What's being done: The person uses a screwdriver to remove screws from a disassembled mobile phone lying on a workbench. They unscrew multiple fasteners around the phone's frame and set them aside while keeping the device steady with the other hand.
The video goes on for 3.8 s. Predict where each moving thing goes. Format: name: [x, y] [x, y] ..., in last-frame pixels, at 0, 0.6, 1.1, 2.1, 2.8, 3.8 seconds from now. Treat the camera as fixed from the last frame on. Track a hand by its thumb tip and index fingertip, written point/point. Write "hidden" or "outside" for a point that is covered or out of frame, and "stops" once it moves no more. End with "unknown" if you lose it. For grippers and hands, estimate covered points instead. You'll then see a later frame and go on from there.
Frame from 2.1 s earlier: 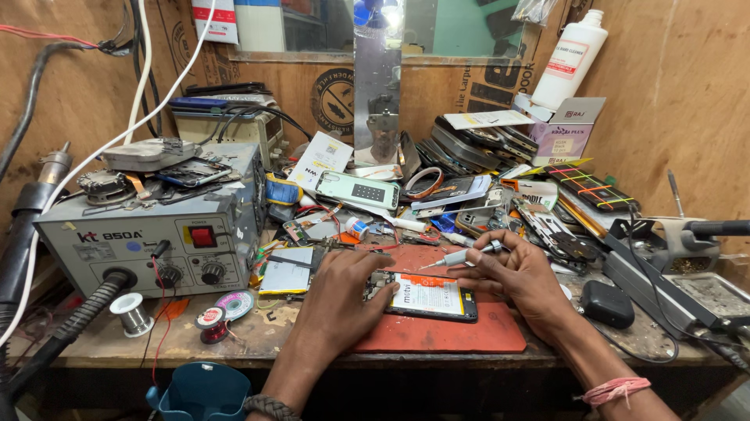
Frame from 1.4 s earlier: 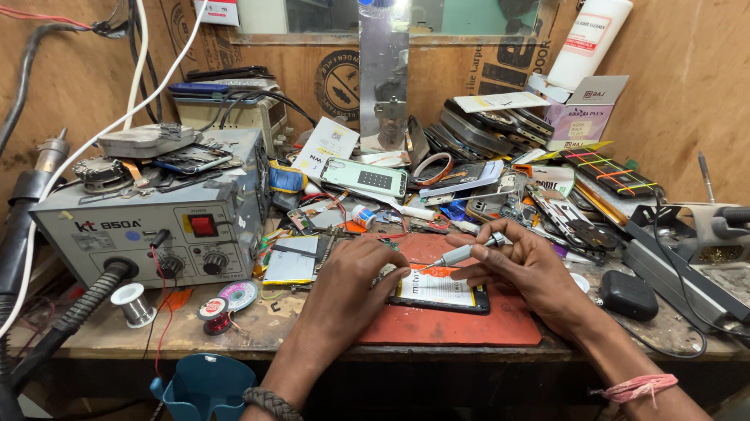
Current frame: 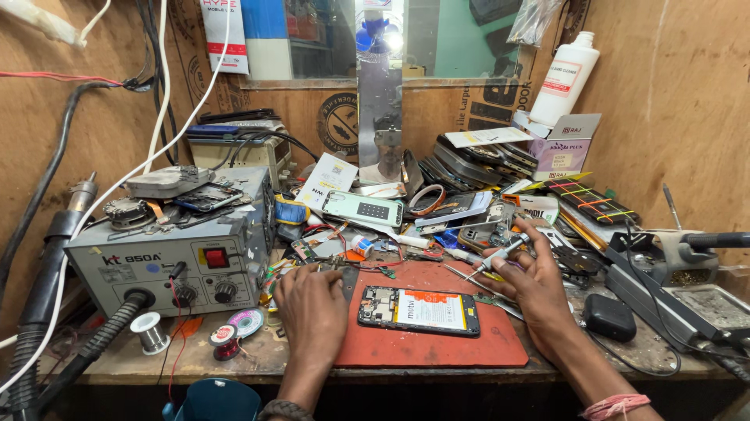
small grey precision screwdriver: [497, 256] [504, 253] [496, 258] [486, 267] stops
left hand: [337, 285]/[337, 276] [359, 278]/[352, 256] [420, 330]/[391, 276] stops
right hand: [496, 260]/[517, 222] [492, 261]/[517, 217] [483, 268]/[499, 226] [469, 280]/[485, 237] [474, 274]/[486, 235] [482, 272]/[486, 227]

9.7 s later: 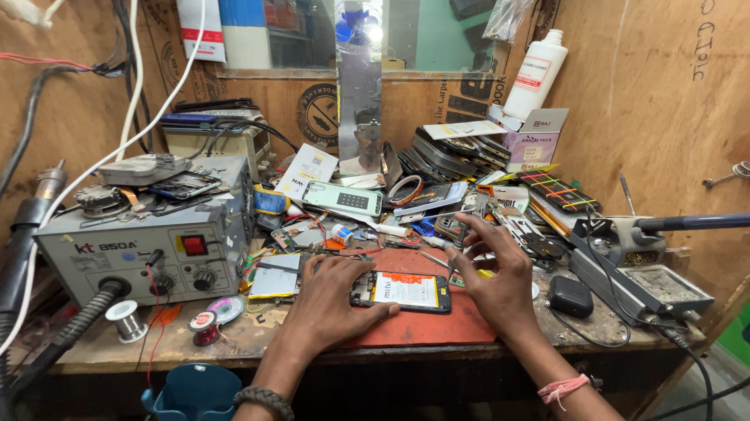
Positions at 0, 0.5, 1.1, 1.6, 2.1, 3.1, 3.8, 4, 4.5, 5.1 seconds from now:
right hand: [451, 253]/[457, 216] [449, 259]/[454, 215] [455, 255]/[464, 209] [463, 269]/[485, 215] [443, 258]/[455, 212] [443, 253]/[454, 214] [448, 254]/[455, 210] [457, 247]/[458, 208] [459, 249]/[457, 209] [453, 249]/[457, 211]

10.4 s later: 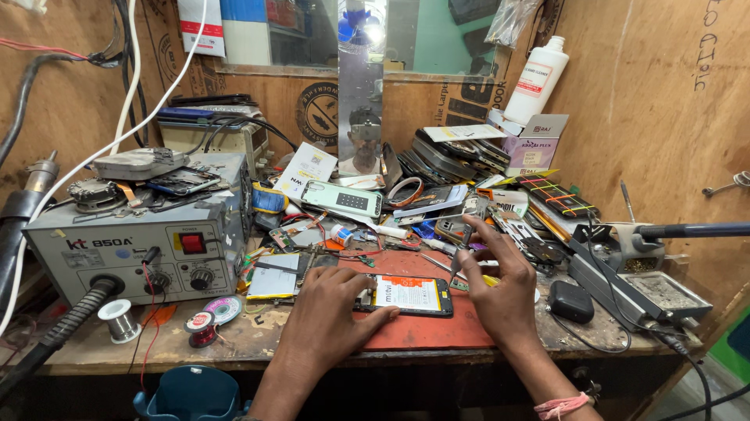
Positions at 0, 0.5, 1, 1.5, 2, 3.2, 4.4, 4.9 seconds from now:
left hand: [393, 314]/[368, 289] [393, 314]/[368, 289] [394, 313]/[368, 289] [395, 312]/[369, 289] [393, 313]/[369, 292] [407, 309]/[389, 289] [394, 267]/[393, 264] [424, 294]/[409, 265]
right hand: [461, 253]/[466, 214] [455, 257]/[465, 216] [458, 258]/[467, 215] [474, 257]/[472, 212] [466, 257]/[465, 210] [463, 258]/[476, 225] [466, 252]/[484, 222] [470, 251]/[484, 218]

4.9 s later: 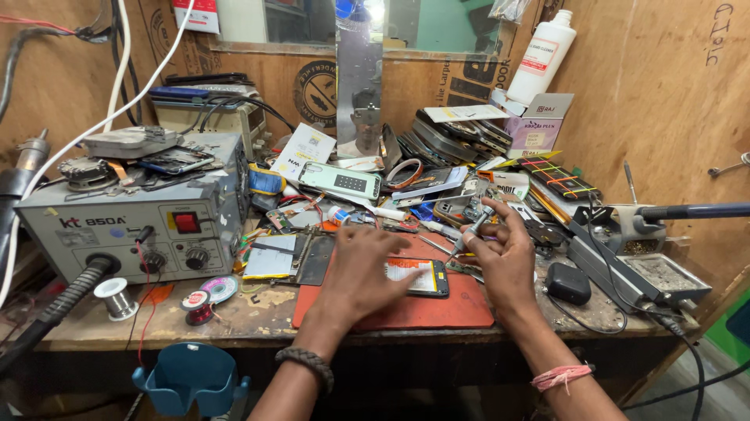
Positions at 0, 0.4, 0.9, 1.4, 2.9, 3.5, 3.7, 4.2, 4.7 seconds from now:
small grey precision screwdriver: [470, 232] [462, 237] [465, 239] [457, 240] [456, 248] [452, 246] stops
left hand: [420, 275]/[406, 247] [437, 300]/[410, 242] stops
right hand: [468, 233]/[483, 200] [461, 238]/[475, 199] [464, 240]/[475, 203] [448, 250]/[456, 206] [448, 246]/[455, 210] [440, 252]/[446, 213] [440, 254]/[442, 215] [441, 250]/[448, 212] [447, 246]/[447, 204]

